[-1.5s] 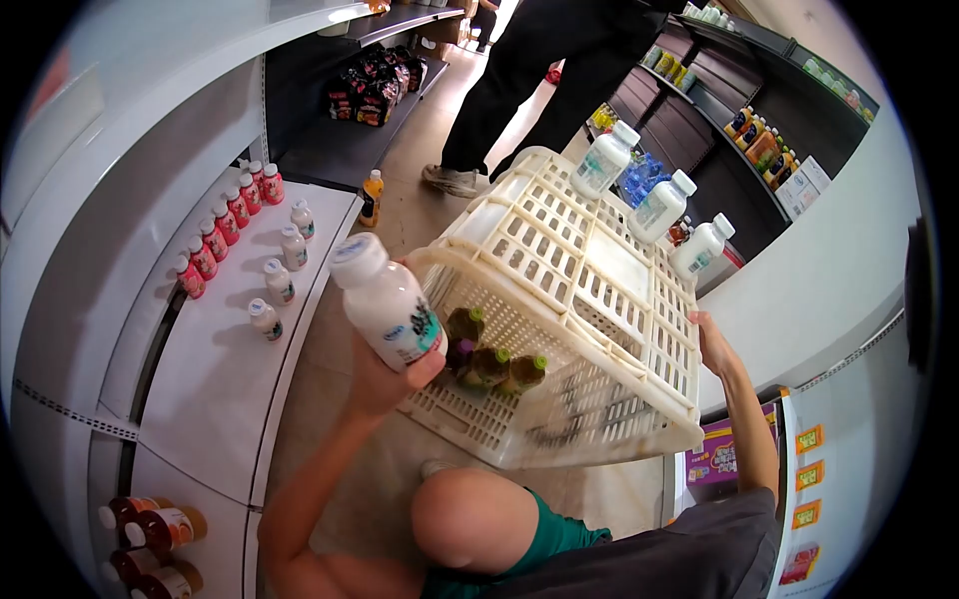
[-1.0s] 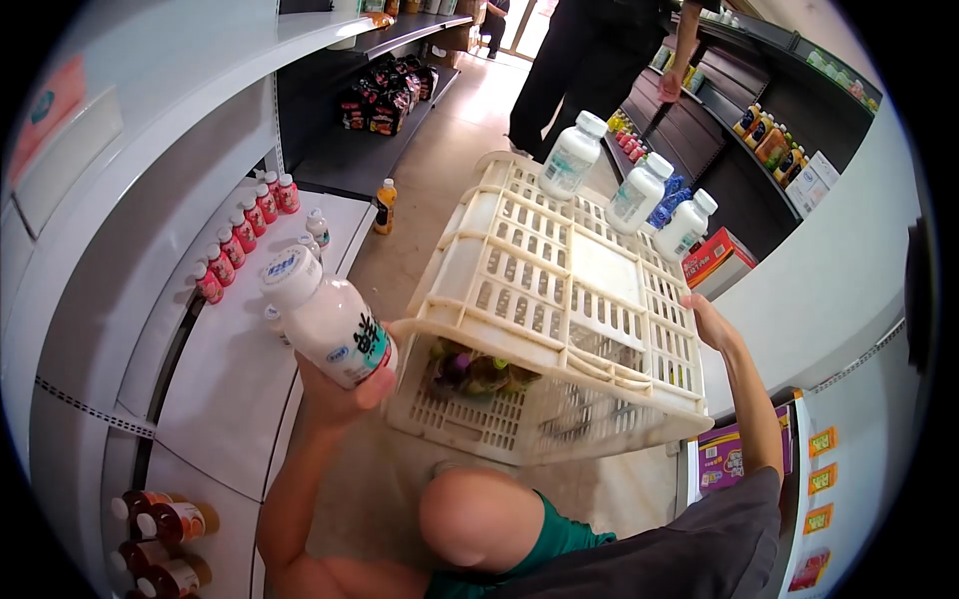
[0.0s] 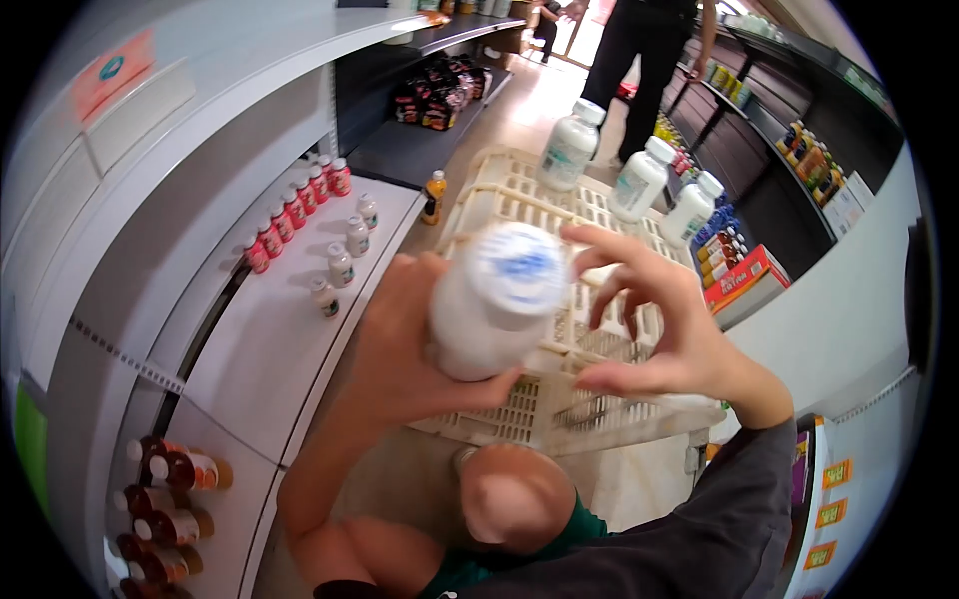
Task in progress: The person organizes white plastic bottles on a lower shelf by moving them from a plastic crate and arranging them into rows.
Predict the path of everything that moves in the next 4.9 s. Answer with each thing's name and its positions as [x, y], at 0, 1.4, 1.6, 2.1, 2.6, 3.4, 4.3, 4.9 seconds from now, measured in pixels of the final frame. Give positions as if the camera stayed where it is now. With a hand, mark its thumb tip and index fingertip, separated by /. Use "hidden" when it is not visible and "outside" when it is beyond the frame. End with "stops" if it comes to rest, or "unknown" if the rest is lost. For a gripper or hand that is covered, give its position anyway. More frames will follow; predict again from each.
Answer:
white milk bottle: [491, 304] [572, 193] stops
white milk bottle: [325, 298] [325, 298] [325, 298] [325, 298] [325, 298] [301, 305] [333, 275] [557, 241]
left hand: [505, 360]/[464, 277] [455, 348]/[433, 273] [429, 332]/[417, 271] [313, 304]/[300, 295] [318, 303]/[298, 284] [320, 316]/[300, 304] [383, 286]/[320, 247] [562, 288]/[561, 206]
right hand: [590, 379]/[572, 249] [553, 218]/[579, 193] [614, 236]/[642, 182] [247, 433]/[256, 386] [272, 376]/[282, 348] [267, 344]/[286, 299] [283, 346]/[302, 307] [572, 366]/[651, 262]

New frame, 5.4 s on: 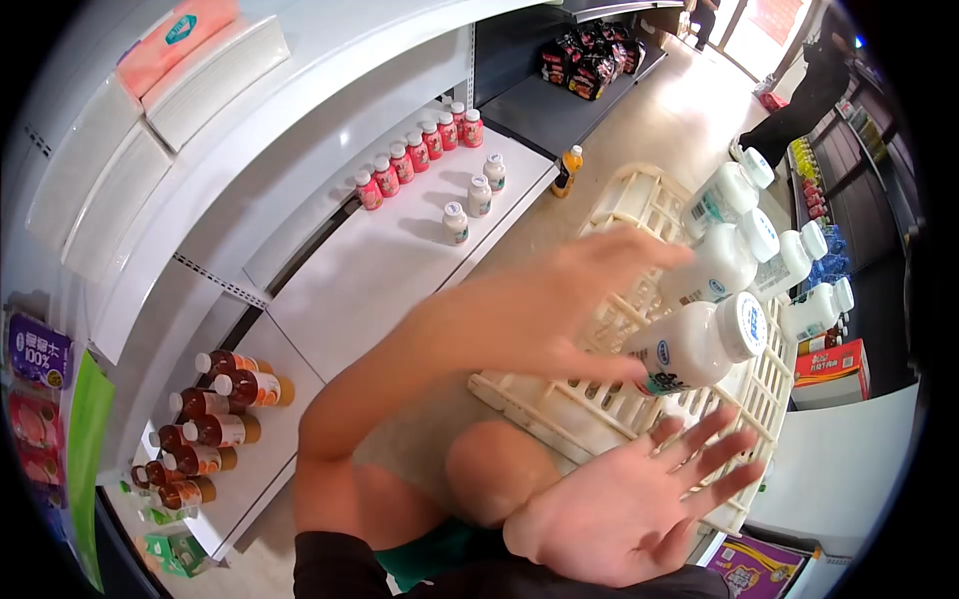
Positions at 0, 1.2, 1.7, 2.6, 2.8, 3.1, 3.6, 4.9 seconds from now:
white milk bottle: [456, 223] [455, 220] [453, 235] [392, 312] [418, 388] [633, 520] [719, 435] [725, 400]
left hand: [626, 351]/[676, 254] [465, 235]/[439, 210] [466, 245]/[446, 225] [410, 296]/[386, 269] [416, 352]/[397, 333] [539, 474]/[575, 483] [591, 471]/[637, 448] [349, 260]/[342, 256]

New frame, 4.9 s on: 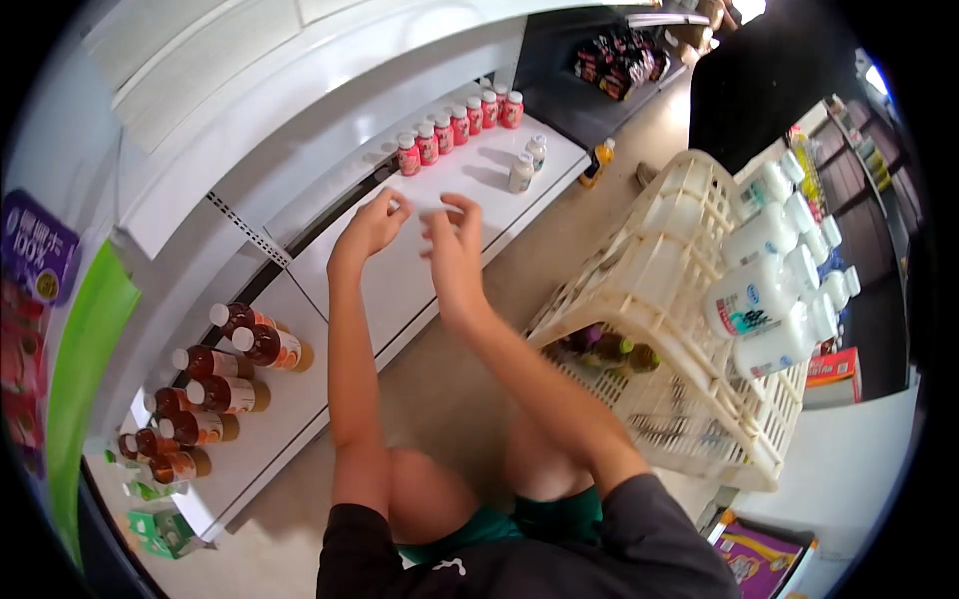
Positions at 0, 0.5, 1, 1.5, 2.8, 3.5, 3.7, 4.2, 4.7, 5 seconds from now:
white milk bottle: [520, 172] [519, 167] [506, 178] [407, 177] [817, 447] [811, 387] stops
left hand: [410, 209]/[399, 207] [416, 241]/[407, 232] [418, 234]/[407, 223] [395, 241]/[368, 200] [696, 451]/[754, 415] [686, 437]/[738, 414] [687, 429]/[735, 413] [636, 301]/[661, 282] [594, 239]/[611, 220] [581, 226]/[593, 210]
right hand: [428, 212]/[445, 197] [507, 156]/[534, 160] [493, 173]/[513, 168] [395, 180]/[410, 166] [808, 441]/[833, 433] [802, 388]/[838, 381] [811, 425]/[864, 430] [543, 445]/[586, 426] [403, 421]/[462, 344] [290, 495]/[239, 484]

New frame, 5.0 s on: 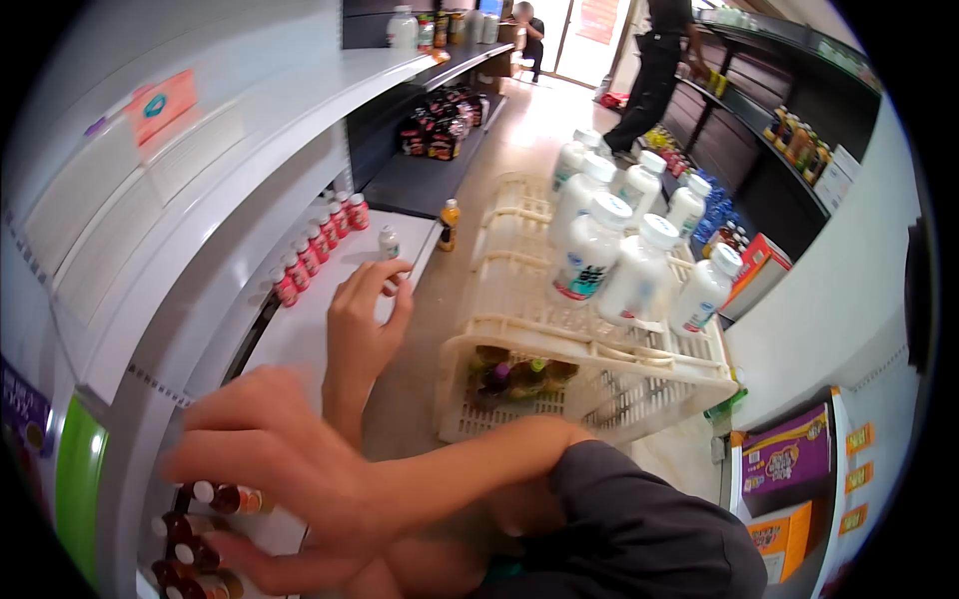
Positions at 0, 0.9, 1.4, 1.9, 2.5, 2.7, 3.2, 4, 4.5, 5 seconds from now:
white milk bottle: [388, 243] [388, 243] [388, 243] [388, 243] [388, 243] [388, 243] [369, 267] [329, 321] [303, 370] [275, 270]
left hand: [405, 286]/[407, 270] [427, 281]/[430, 269] [402, 274]/[405, 267] [385, 284]/[386, 277] [353, 360]/[343, 353] [360, 382]/[350, 380] [365, 383]/[352, 376] [337, 379]/[325, 373] [322, 384]/[298, 377] [327, 296]/[288, 279]
right hand: [234, 520]/[177, 452] [190, 368]/[192, 260] [236, 266]/[252, 220] [244, 261]/[255, 229] [318, 279]/[327, 279] [329, 283]/[347, 298] [363, 233]/[383, 224] [316, 339]/[329, 325] [288, 379]/[305, 365] [291, 302]/[289, 255]

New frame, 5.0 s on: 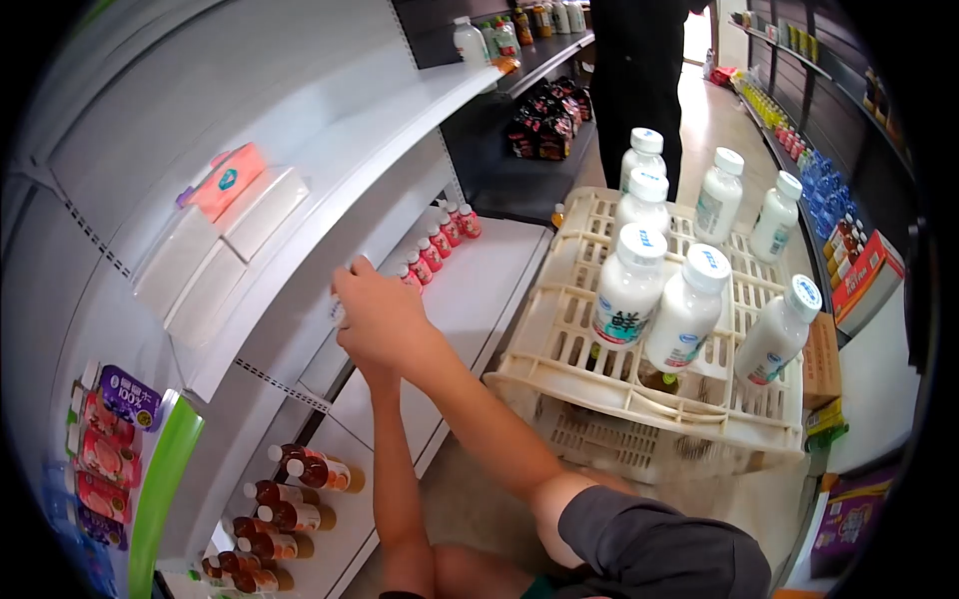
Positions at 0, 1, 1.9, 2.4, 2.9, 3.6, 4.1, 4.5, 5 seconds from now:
white milk bottle: [342, 307] [502, 261] [569, 305] [560, 308] [549, 319] [559, 314] [499, 293] [394, 286] [345, 343]
left hand: [400, 320]/[367, 306] [572, 366]/[537, 301] [584, 365]/[549, 282] [565, 363]/[530, 296] [569, 375]/[541, 303] [575, 375]/[541, 298] [534, 340]/[507, 297] [457, 314]/[418, 273] [391, 329]/[357, 306]
right hand: [353, 333]/[349, 296] [477, 281]/[532, 204] [698, 256]/[654, 196] [712, 277]/[677, 220] [736, 282]/[706, 248] [714, 298]/[681, 269] [704, 298]/[646, 260] [467, 238]/[443, 214] [334, 325]/[355, 304]

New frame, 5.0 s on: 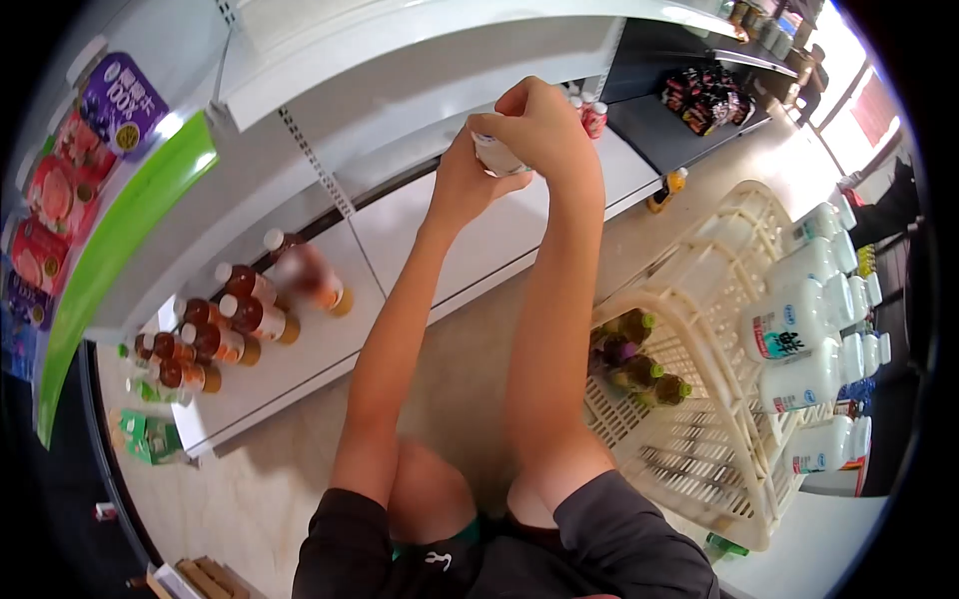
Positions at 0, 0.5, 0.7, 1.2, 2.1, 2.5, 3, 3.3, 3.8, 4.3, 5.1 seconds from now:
white milk bottle: [791, 322] [791, 322] [791, 322] [791, 322] [803, 319] [682, 185] [562, 100] [527, 113] [497, 199] [471, 254] [457, 253]
white milk bottle: [499, 150] [446, 268] [447, 273] [450, 269] [454, 266] [454, 266] [454, 266] [454, 266] [454, 266] [442, 278] [413, 283]
left hand: [527, 169]/[495, 120] [447, 290]/[452, 255] [445, 293]/[449, 261] [418, 243]/[428, 230] [776, 358]/[795, 274] [696, 247]/[682, 149] [596, 146]/[536, 74] [550, 146]/[512, 96] [503, 213]/[482, 180] [444, 268]/[445, 264] [420, 285]/[408, 274]
right hand: [473, 123]/[506, 116] [434, 255]/[446, 245] [433, 262]/[444, 252] [439, 249]/[449, 251] [476, 69]/[455, 76] [520, 34]/[482, 39] [582, 65]/[531, 50] [560, 62]/[520, 75] [482, 172]/[500, 183] [451, 244]/[468, 240] [451, 268]/[472, 245]

